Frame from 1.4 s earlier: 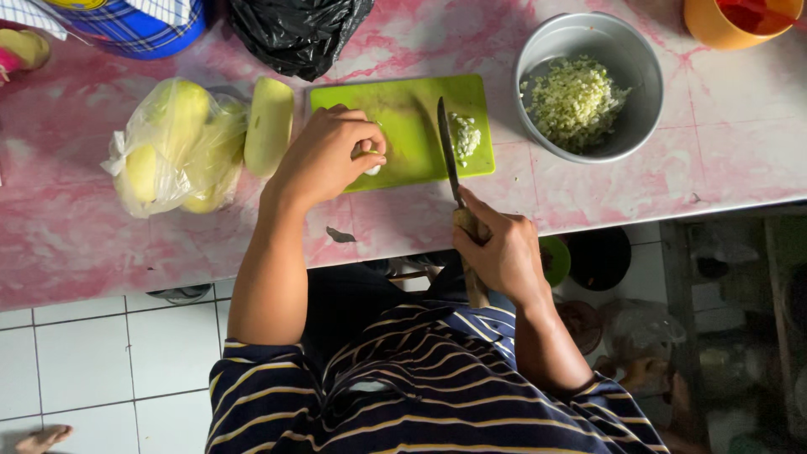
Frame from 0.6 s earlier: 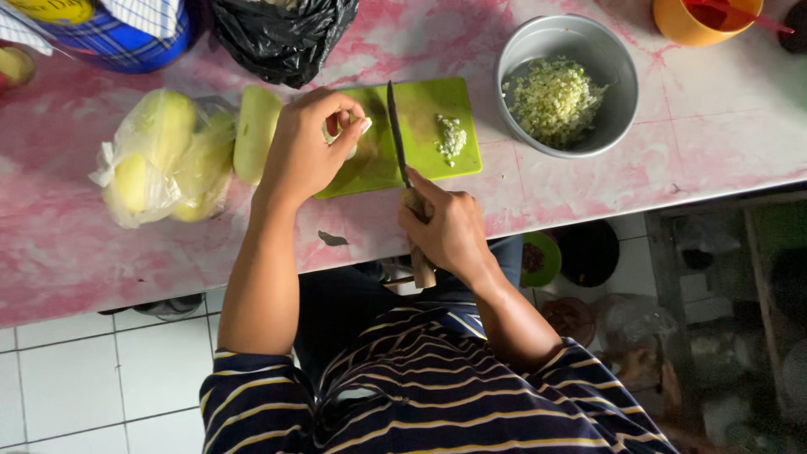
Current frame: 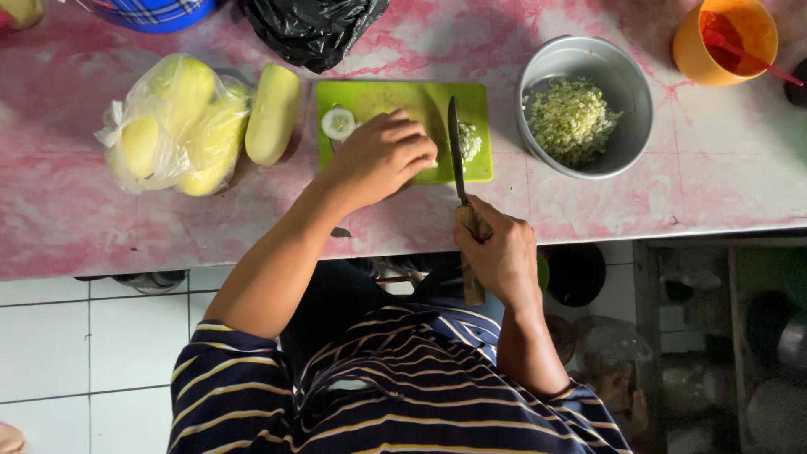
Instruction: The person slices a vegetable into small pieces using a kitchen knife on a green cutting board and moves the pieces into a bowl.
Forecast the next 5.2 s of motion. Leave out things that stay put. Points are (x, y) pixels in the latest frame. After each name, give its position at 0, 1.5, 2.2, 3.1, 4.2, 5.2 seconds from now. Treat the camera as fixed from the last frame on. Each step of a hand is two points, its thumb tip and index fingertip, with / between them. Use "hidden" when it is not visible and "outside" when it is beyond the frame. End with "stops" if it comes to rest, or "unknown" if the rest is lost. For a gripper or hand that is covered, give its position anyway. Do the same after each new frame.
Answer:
kitchen knife with wooden handle: (464, 202) (446, 198) (440, 186) (439, 201) (441, 190) (430, 188)
left hand: (432, 164)/(427, 158) (427, 167)/(424, 147) (424, 167)/(424, 153) (417, 165)/(418, 156) (415, 165)/(419, 152) (412, 158)/(415, 153)
right hand: (456, 227)/(470, 191) (439, 223)/(446, 183) (431, 211)/(439, 170) (430, 229)/(439, 186) (434, 210)/(443, 171) (419, 214)/(430, 172)

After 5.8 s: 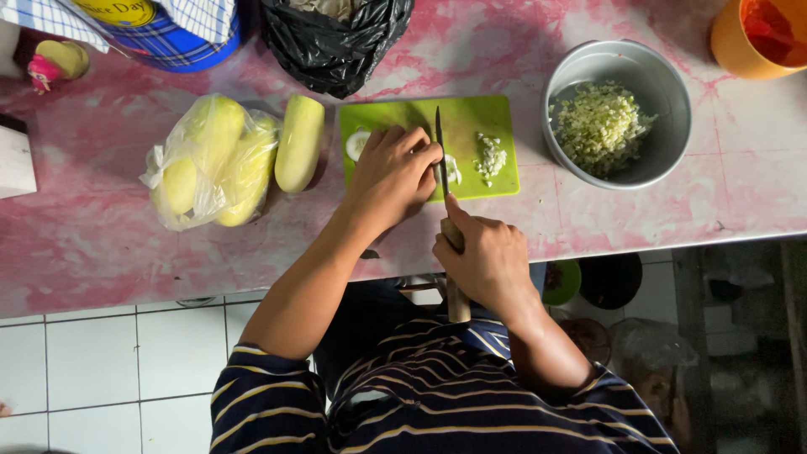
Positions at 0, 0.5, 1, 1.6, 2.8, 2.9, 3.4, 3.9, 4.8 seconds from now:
kitchen knife with wooden handle: (448, 212) (452, 201) (444, 189) (442, 202) (434, 194) (437, 193) (484, 185) (532, 225) (484, 205)
pale cucumber slice: (448, 169) (448, 170) (449, 162) (446, 164) (417, 167) (423, 165) hidden hidden (432, 155)
left hand: (426, 173)/(432, 160) (431, 173)/(434, 160) (428, 174)/(431, 168) (425, 169)/(425, 161) (403, 185)/(426, 166) (404, 173)/(430, 140) (460, 210)/(492, 188) (475, 162)/(509, 150) (484, 174)/(472, 171)
right hand: (440, 239)/(448, 198) (445, 225)/(448, 186) (437, 218)/(445, 174) (435, 230)/(445, 184) (431, 216)/(458, 142) (436, 215)/(460, 146) (481, 216)/(538, 144) (524, 247)/(577, 181) (483, 235)/(489, 190)

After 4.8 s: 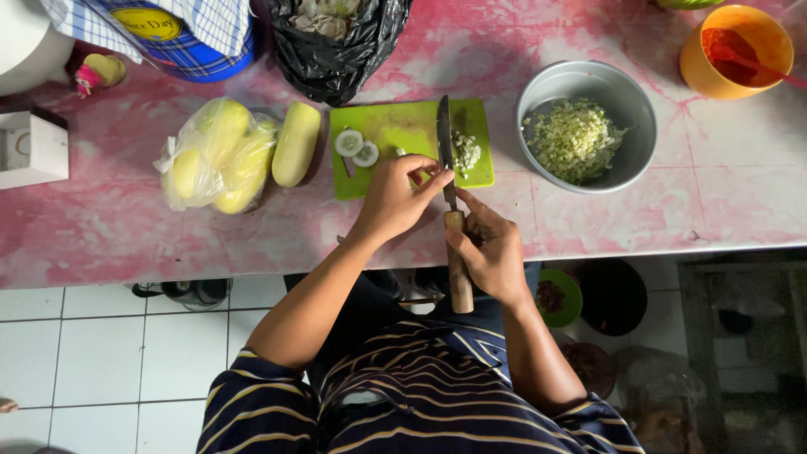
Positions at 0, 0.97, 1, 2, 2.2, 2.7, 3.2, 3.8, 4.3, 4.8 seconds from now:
kitchen knife with wooden handle: (453, 206) (453, 203) (453, 205) (443, 214) (442, 199) (440, 204) (439, 210) (431, 209) (439, 205) (430, 204)
pale cucumber slice: (403, 155) hidden hidden hidden hidden hidden hidden hidden (410, 170) (406, 167)
left hand: (452, 175)/(443, 173) (419, 179)/(424, 159) (419, 181)/(424, 161) (421, 178)/(423, 171) (421, 180)/(424, 171) (423, 178)/(422, 167) (422, 179)/(415, 174) (421, 181)/(418, 180) (422, 176)/(423, 167) (413, 179)/(426, 115)
right hand: (450, 234)/(458, 192) (451, 229)/(457, 183) (451, 231)/(457, 184) (438, 239)/(444, 196) (437, 223)/(441, 179) (433, 229)/(437, 182) (431, 236)/(439, 190) (422, 232)/(434, 189) (429, 230)/(445, 182) (419, 234)/(435, 183)

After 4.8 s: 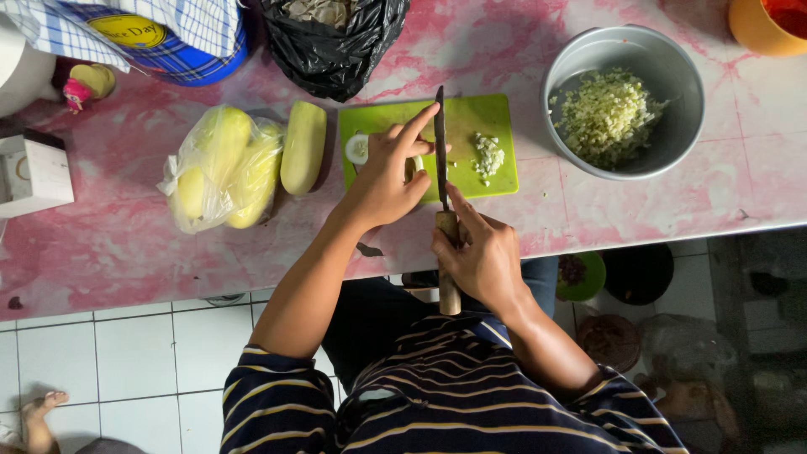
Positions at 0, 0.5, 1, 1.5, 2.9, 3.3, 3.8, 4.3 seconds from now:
kitchen knife with wooden handle: (445, 203) (460, 206) (459, 214) (437, 225) (463, 224) (463, 226) (467, 231) (460, 228)
pale cucumber slice: (417, 163) (417, 163) (406, 166) (407, 168) (432, 168) (420, 166) (428, 171) (432, 174)
left hand: (425, 176)/(435, 106) (414, 174)/(451, 142) (416, 191)/(408, 144) (395, 165)/(389, 164) (422, 170)/(418, 169) (403, 169)/(399, 166) (412, 171)/(423, 173) (427, 181)/(425, 177)
right hand: (436, 235)/(450, 180) (455, 234)/(467, 184) (460, 242)/(463, 191) (432, 254)/(437, 201) (461, 254)/(467, 203) (461, 257)/(466, 204) (467, 262)/(470, 209) (461, 258)/(465, 208)

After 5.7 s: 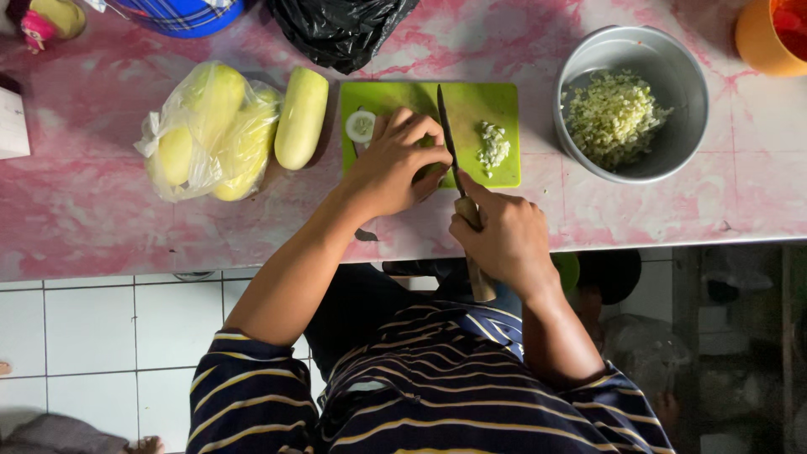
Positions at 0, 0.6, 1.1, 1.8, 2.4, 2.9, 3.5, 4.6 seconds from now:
kitchen knife with wooden handle: (462, 193) (464, 198) (460, 202) (455, 204) (483, 203) (452, 224) (489, 217) (453, 236)
pale cucumber slice: hidden (443, 173) (444, 172) (433, 160) (432, 160) (429, 158) hidden (422, 154)
left hand: (437, 180)/(442, 168) (438, 181)/(440, 166) (438, 180)/(441, 168) (431, 170)/(430, 164) (425, 158)/(423, 156) (421, 152)/(422, 146) (438, 150)/(438, 149) (414, 175)/(412, 168)
right hand: (456, 222)/(460, 172) (458, 223)/(460, 176) (455, 226)/(461, 179) (445, 231)/(459, 178) (479, 228)/(488, 180) (447, 254)/(457, 199) (482, 243)/(499, 195) (449, 265)/(457, 212)

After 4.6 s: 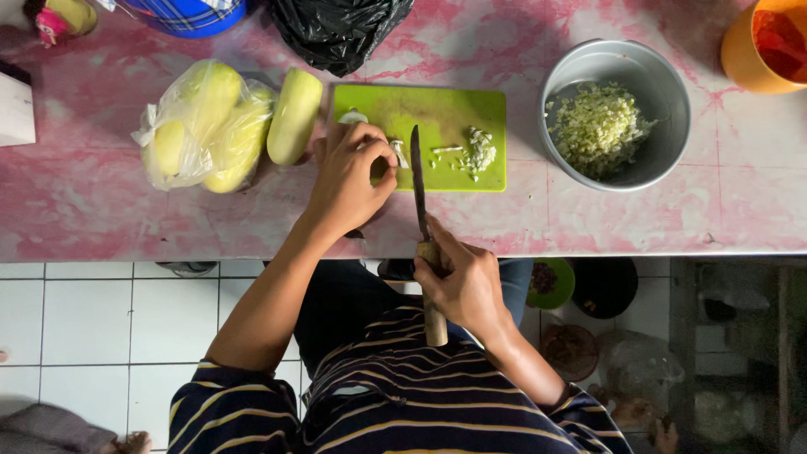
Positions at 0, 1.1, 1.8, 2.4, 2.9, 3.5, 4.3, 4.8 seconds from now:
kitchen knife with wooden handle: (425, 236) (458, 227) (481, 208) (474, 216) (456, 197) (453, 193) (438, 202) (434, 199)
pale cucumber slice: (398, 154) hidden hidden (431, 157) (432, 160) (433, 163) hidden hidden
left hand: (391, 175)/(388, 168) (407, 159)/(404, 160) (441, 163)/(443, 161) (427, 162)/(431, 157) (424, 170)/(425, 162) stops
right hand: (420, 265)/(430, 212) (450, 253)/(464, 202) (472, 237)/(490, 187) (465, 244)/(481, 194) (452, 220)/(459, 173) (449, 219)/(457, 173) (428, 228)/(440, 181) (423, 223)/(438, 177)

